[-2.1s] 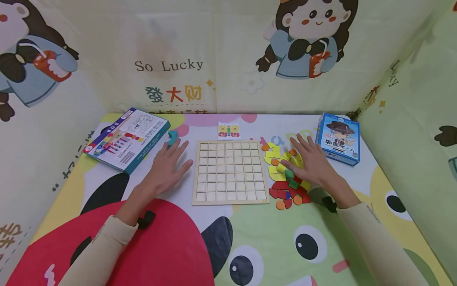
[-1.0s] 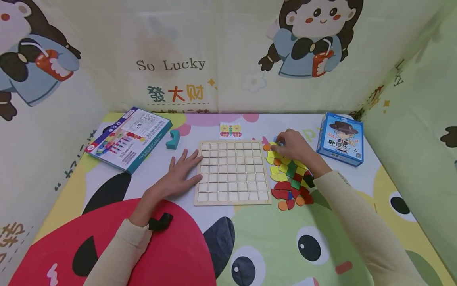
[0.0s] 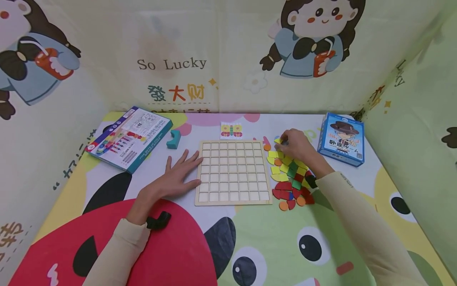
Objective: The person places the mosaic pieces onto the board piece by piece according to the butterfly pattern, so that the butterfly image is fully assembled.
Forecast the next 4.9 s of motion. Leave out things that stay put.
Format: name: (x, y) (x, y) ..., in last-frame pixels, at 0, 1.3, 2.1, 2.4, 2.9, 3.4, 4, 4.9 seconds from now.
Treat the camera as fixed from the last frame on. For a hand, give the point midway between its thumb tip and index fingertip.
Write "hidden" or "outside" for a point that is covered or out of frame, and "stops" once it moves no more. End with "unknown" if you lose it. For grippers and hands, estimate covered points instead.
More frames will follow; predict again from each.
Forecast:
yellow square tile: (277, 142) (258, 142) (208, 152) stops
right hand: (280, 143) (262, 144) (209, 153) (206, 154) (207, 154) (240, 147) (289, 148) (289, 150)

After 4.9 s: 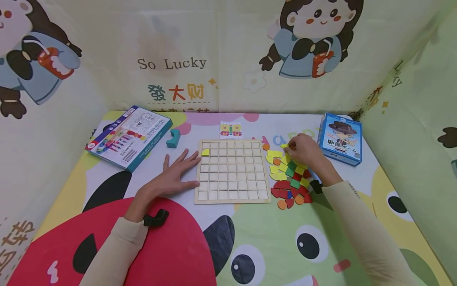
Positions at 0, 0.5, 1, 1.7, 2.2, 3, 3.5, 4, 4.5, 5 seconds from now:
yellow square tile: (278, 154) (278, 154) (280, 153) (253, 146) (219, 151) (213, 152) stops
right hand: (288, 149) (282, 151) (280, 157) (256, 151) (221, 154) (216, 155) (244, 151) (274, 152) stops

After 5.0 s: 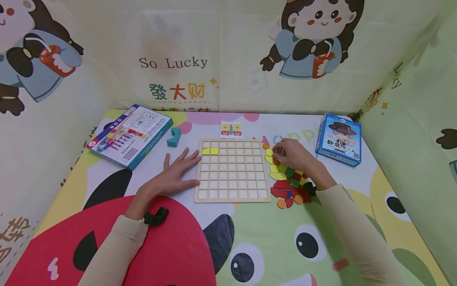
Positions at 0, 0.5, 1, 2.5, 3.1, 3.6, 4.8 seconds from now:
yellow sloped tile: hidden (284, 146) (280, 146) (225, 150) stops
right hand: (274, 155) (286, 148) (281, 149) (224, 152) (222, 153) (249, 144) (266, 146)

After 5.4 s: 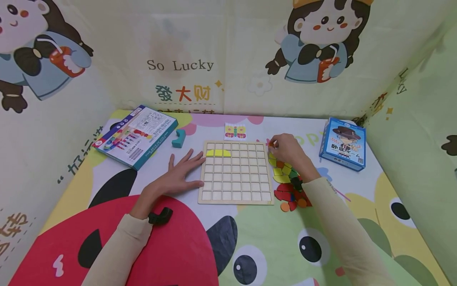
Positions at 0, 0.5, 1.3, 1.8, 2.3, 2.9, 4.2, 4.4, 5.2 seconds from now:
orange round tile: (271, 145) (272, 145) (239, 152) stops
yellow sloped tile: (273, 162) (273, 162) (273, 162) (273, 162) (273, 162) (273, 162) (273, 160) (272, 159) (258, 154)
right hand: (270, 147) (271, 147) (236, 155) (232, 156) (245, 147) (274, 158) (275, 162) (274, 162) (261, 156)

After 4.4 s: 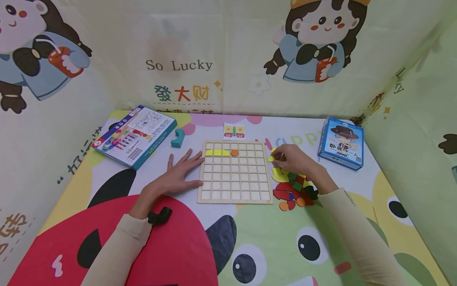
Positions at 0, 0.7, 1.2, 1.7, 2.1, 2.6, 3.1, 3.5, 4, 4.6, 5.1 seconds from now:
yellow sloped tile: (271, 159) (257, 153) (243, 153) stops
yellow square tile: (276, 171) (276, 171) (276, 171) (276, 171) (276, 171) (276, 171) (276, 170) (275, 167) (270, 161) (252, 153) (251, 153)
right hand: (273, 162) (260, 156) (245, 156) (243, 156) (249, 153) (275, 167) (278, 171) (276, 172) (271, 164) (253, 155) (253, 156)

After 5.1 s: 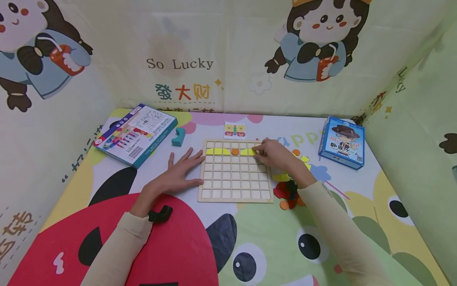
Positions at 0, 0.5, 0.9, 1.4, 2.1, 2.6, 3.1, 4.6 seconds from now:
yellow square tile: hidden hidden (277, 170) (275, 169) (273, 166) (275, 164) (276, 164) (260, 152)
right hand: (253, 155) (265, 154) (275, 174) (274, 175) (271, 170) (274, 168) (273, 168) (266, 153)

